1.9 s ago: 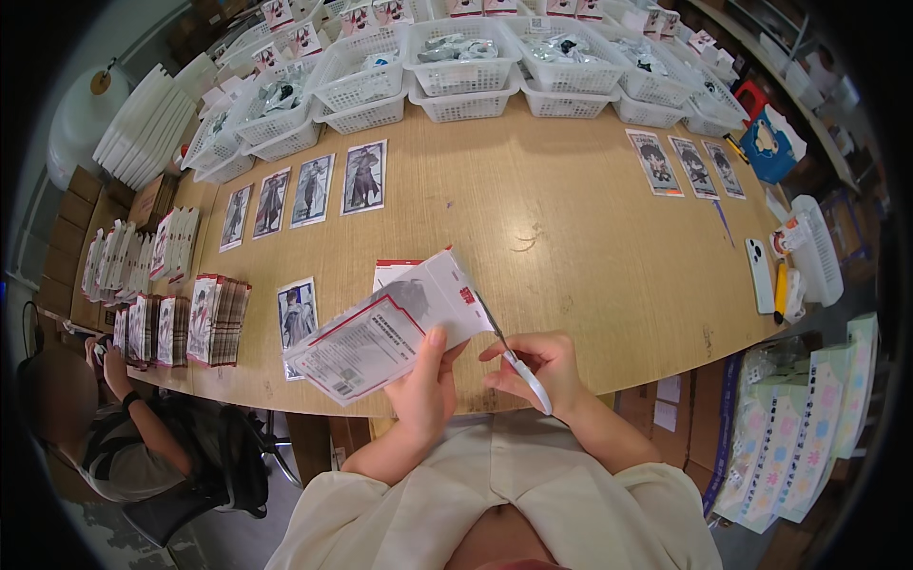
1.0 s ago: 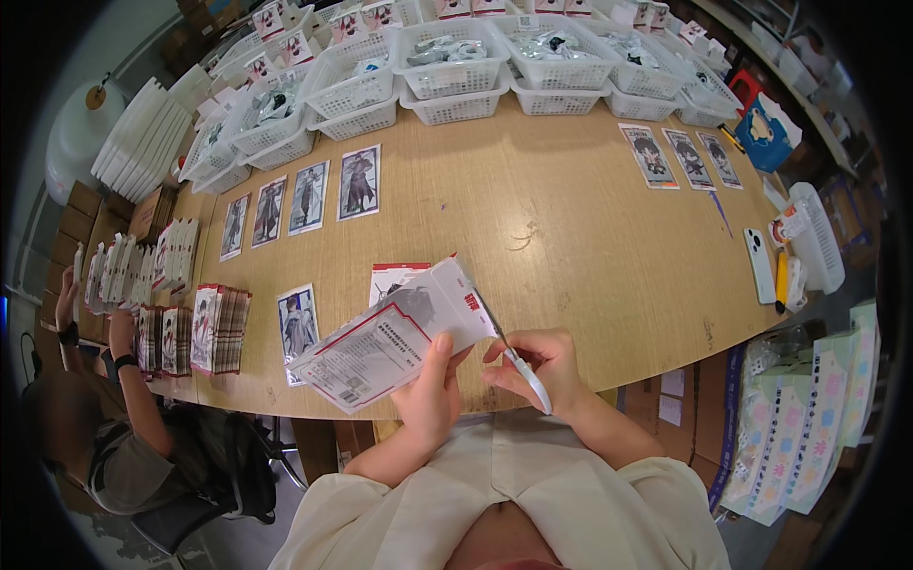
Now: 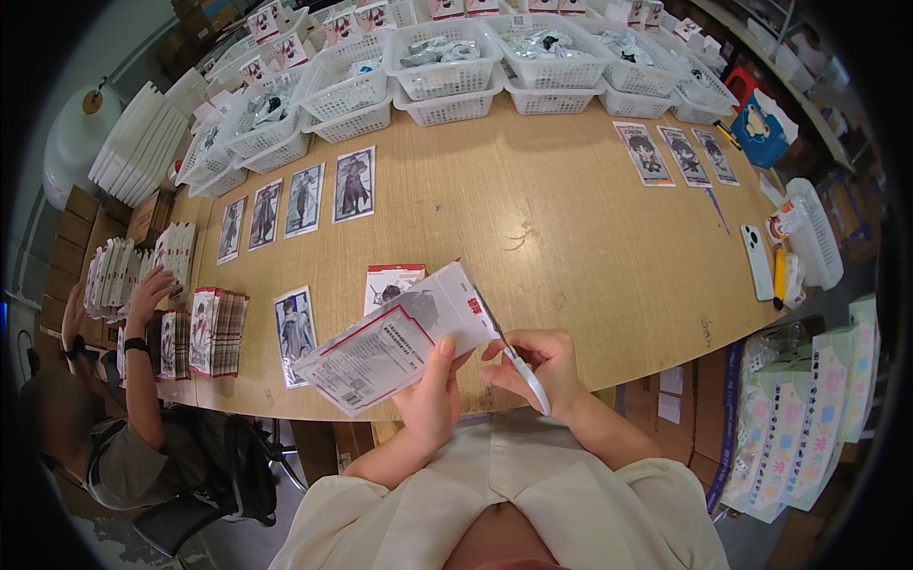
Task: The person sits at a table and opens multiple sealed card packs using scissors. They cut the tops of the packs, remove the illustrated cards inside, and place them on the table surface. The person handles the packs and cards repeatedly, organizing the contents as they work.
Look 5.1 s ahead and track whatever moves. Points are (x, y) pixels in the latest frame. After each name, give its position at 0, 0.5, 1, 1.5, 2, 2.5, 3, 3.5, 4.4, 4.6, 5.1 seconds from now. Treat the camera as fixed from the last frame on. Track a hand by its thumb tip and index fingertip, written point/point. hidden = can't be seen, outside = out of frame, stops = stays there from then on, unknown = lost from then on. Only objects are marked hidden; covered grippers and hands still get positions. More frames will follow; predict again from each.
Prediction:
white-handled scissors: (512, 355) (516, 357) (720, 287) stops
white and red card pack: (398, 338) (407, 337) (434, 284) (467, 288) (415, 304) (423, 308) (418, 282) (396, 280) (393, 272) (395, 274) (411, 282)
red-bordered illustrated card: hidden hidden hidden hidden hidden hidden hidden (462, 276) (484, 244) (486, 242) (486, 223)
left hand: (441, 344)/(423, 315) (447, 346)/(431, 318) (442, 296)/(441, 272) (502, 307)/(484, 276) (439, 322)/(431, 290) (468, 342)/(449, 296) (448, 313)/(427, 225) (431, 304)/(398, 237) (419, 299)/(390, 222) (426, 303)/(393, 222) (436, 314)/(395, 224)
right hand: (479, 377)/(492, 359) (485, 372)/(495, 345) (711, 293)/(730, 287) (636, 286)/(620, 286) (617, 291)/(526, 299) (519, 320)/(518, 308) (500, 289)/(495, 287) (479, 266)/(473, 254) (524, 241)/(522, 234) (519, 242)/(520, 209) (512, 236)/(514, 189)

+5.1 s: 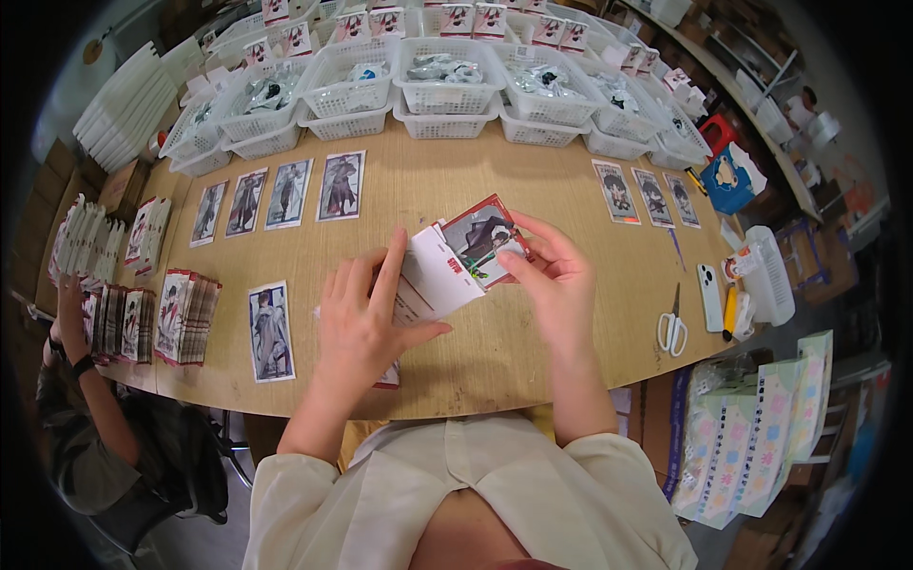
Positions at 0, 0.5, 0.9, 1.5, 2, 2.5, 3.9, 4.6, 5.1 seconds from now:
white and red card pack: (407, 289) (417, 292) (369, 239) (370, 222) (381, 220) (371, 203) (366, 212) (337, 222) (342, 221)
red-bordered illustrated card: (481, 244) (476, 205) (400, 160) (385, 149) (389, 145) (398, 132) (393, 126) (363, 142) (374, 135)
left hand: (423, 321)/(402, 234) (404, 307)/(409, 268) (347, 244)/(353, 229) (349, 241)/(350, 226) (357, 252)/(356, 232) (354, 246)/(348, 229) (349, 252)/(344, 236) (348, 252)/(300, 215) (352, 253)/(307, 213)
right hand: (503, 258)/(509, 216) (508, 202)/(495, 172) (422, 150)/(411, 130) (401, 144)/(397, 126) (412, 138)/(406, 123) (415, 127)/(418, 103) (408, 136)/(408, 114) (379, 151)/(378, 137) (393, 138)/(394, 121)

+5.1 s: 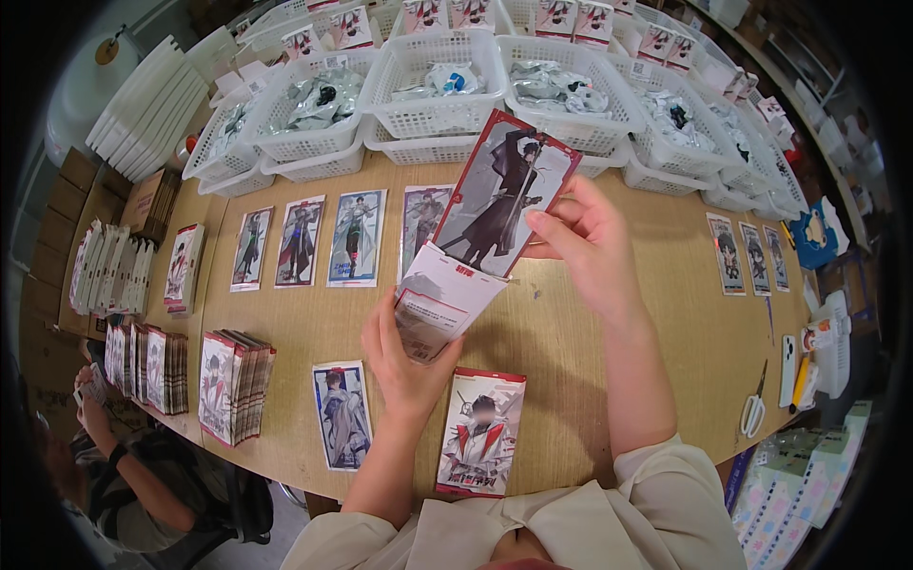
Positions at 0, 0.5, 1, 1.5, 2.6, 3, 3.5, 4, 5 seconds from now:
white and red card pack: (441, 301) (439, 298) (438, 302) (441, 304) (415, 300) (420, 292) (441, 239) (379, 364) (250, 309)
thick stack of card packs: (235, 386) (235, 386) (235, 386) (235, 386) (235, 386) (235, 386) (235, 386) (240, 370) (280, 443)
left hand: (452, 337)/(394, 293) (453, 338)/(395, 290) (455, 339)/(393, 293) (455, 338)/(392, 293) (454, 333)/(379, 291) (454, 332)/(377, 291) (347, 353)/(319, 323) (213, 384)/(215, 375) (275, 470)/(263, 438)
right hand: (535, 212)/(531, 179) (543, 208)/(540, 183) (545, 212)/(544, 178) (551, 218)/(556, 168) (464, 282)/(452, 254) (465, 269)/(464, 221) (469, 263)/(486, 195) (427, 356)/(416, 316) (269, 317)/(265, 301)

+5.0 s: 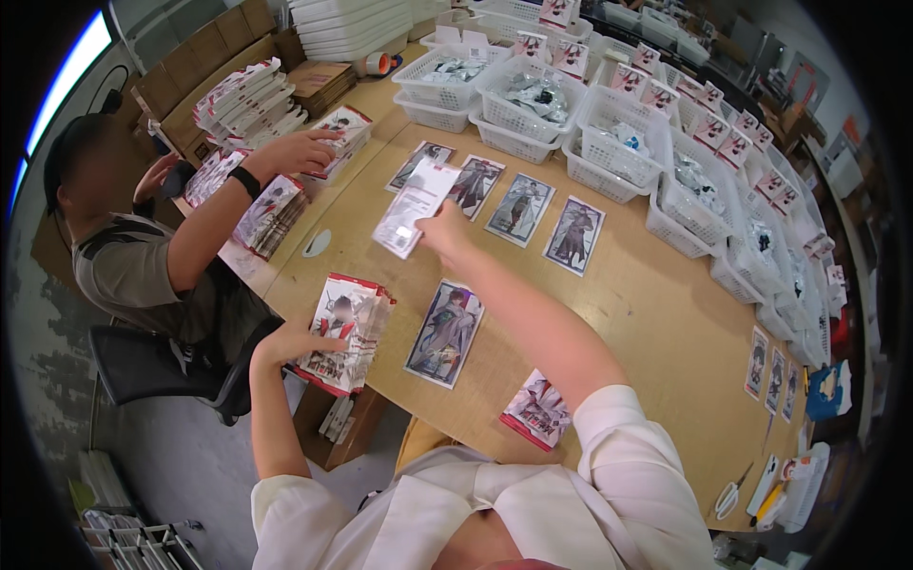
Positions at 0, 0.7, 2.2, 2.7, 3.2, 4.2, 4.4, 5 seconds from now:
white and red card pack: (418, 207) (378, 248) stops
thick stack of card packs: (347, 333) (351, 349) (352, 344) (349, 330) (367, 311) (268, 291) (267, 281) (282, 247)
white plastic letter opener: (317, 242) (317, 242) (317, 242) (317, 242) (317, 242) (314, 243) (320, 283) (338, 350)
left hand: (342, 349)/(339, 318) (354, 365)/(353, 334) (387, 372)/(369, 337) (380, 367)/(368, 335) (371, 337)/(366, 317) (242, 306)/(246, 296) (241, 294)/(248, 285) (257, 257)/(258, 262)
right hand: (418, 225)/(420, 211) (375, 292)/(374, 290) (364, 383)/(363, 287) (367, 369)/(363, 298) (366, 323)/(375, 299) (327, 269)/(319, 248) (340, 304)/(335, 289) (353, 377)/(354, 367)

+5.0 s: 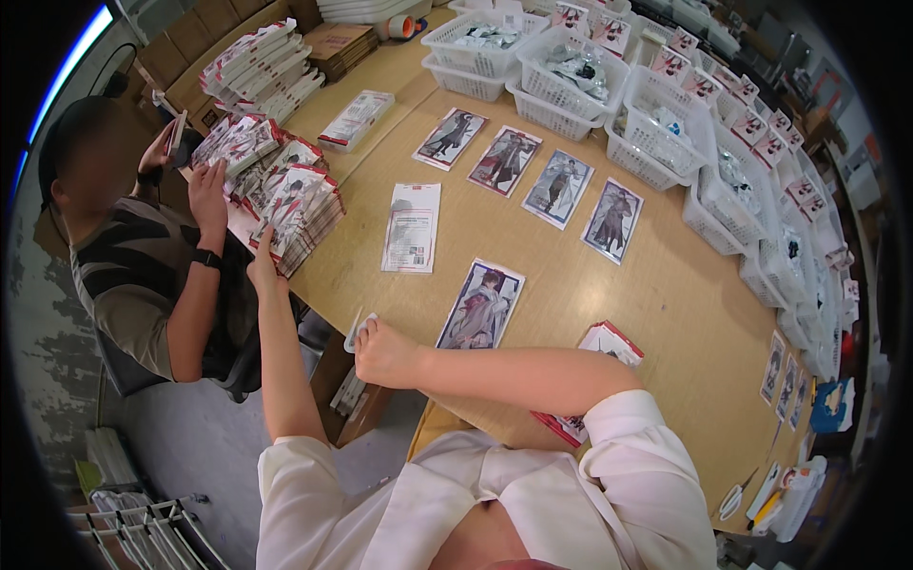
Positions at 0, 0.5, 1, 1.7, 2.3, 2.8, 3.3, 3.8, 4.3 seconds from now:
white and red card pack: (412, 227) (412, 227) (417, 223) (387, 221) stops
white plastic letter opener: (359, 332) (382, 343) (663, 336) (683, 384) (637, 406) (681, 418) (677, 400) (676, 421) (654, 455)
white and red card pack: (589, 382) (589, 382) (589, 382) (589, 382) (589, 382) (590, 380) (622, 368) (558, 343) (563, 351)
left hand: (271, 229)/(272, 233) (301, 244)/(293, 227) (440, 264)/(426, 234) (430, 268)/(426, 248) (603, 423)/(605, 402) (585, 424)/(607, 391) (558, 352)/(548, 271) (582, 360)/(588, 308) (600, 377)/(591, 310)
right hand: (375, 360)/(376, 349) (401, 370)/(389, 348) (676, 358)/(682, 343) (682, 398)/(681, 393) (630, 407)/(636, 397) (679, 415)/(676, 415) (670, 402)/(666, 388) (669, 413)/(661, 407) (644, 447)/(636, 448)

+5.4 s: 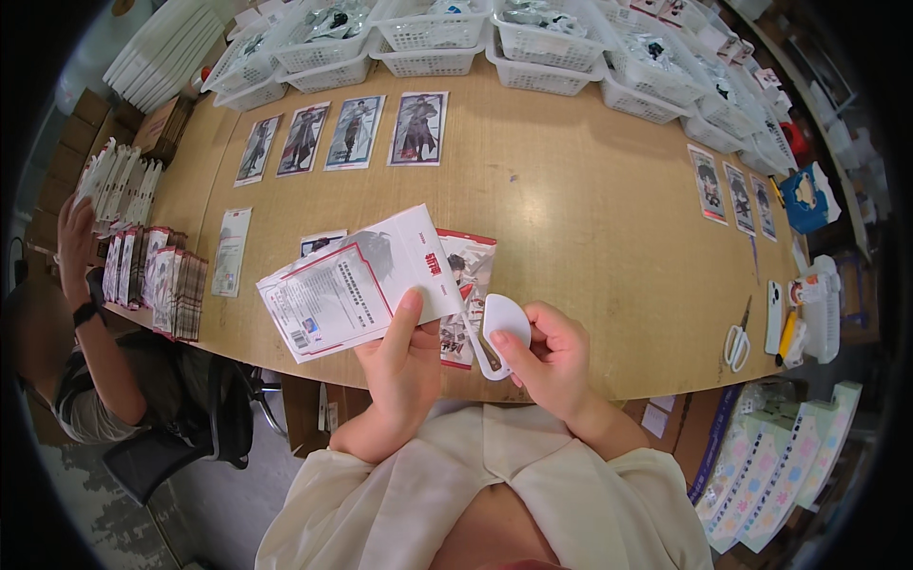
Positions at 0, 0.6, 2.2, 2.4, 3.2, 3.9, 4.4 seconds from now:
white plastic letter opener: (499, 333) (517, 323) (533, 267) (533, 265) (552, 261) (582, 301) (555, 332)
white and red card pack: (362, 284) (399, 291) (421, 306) (421, 306) (423, 256) (439, 271) (484, 340)
left hand: (404, 295)/(389, 261) (433, 302)/(420, 267) (457, 310)/(437, 276) (460, 311)/(439, 273) (431, 293)/(417, 241) (469, 329)/(489, 308) (481, 347)/(460, 319)
right hand: (497, 335)/(503, 339) (507, 304)/(512, 310) (524, 243)/(524, 254) (523, 241)/(523, 252) (551, 237)/(549, 247) (573, 291)/(582, 280) (533, 332)/(544, 318)

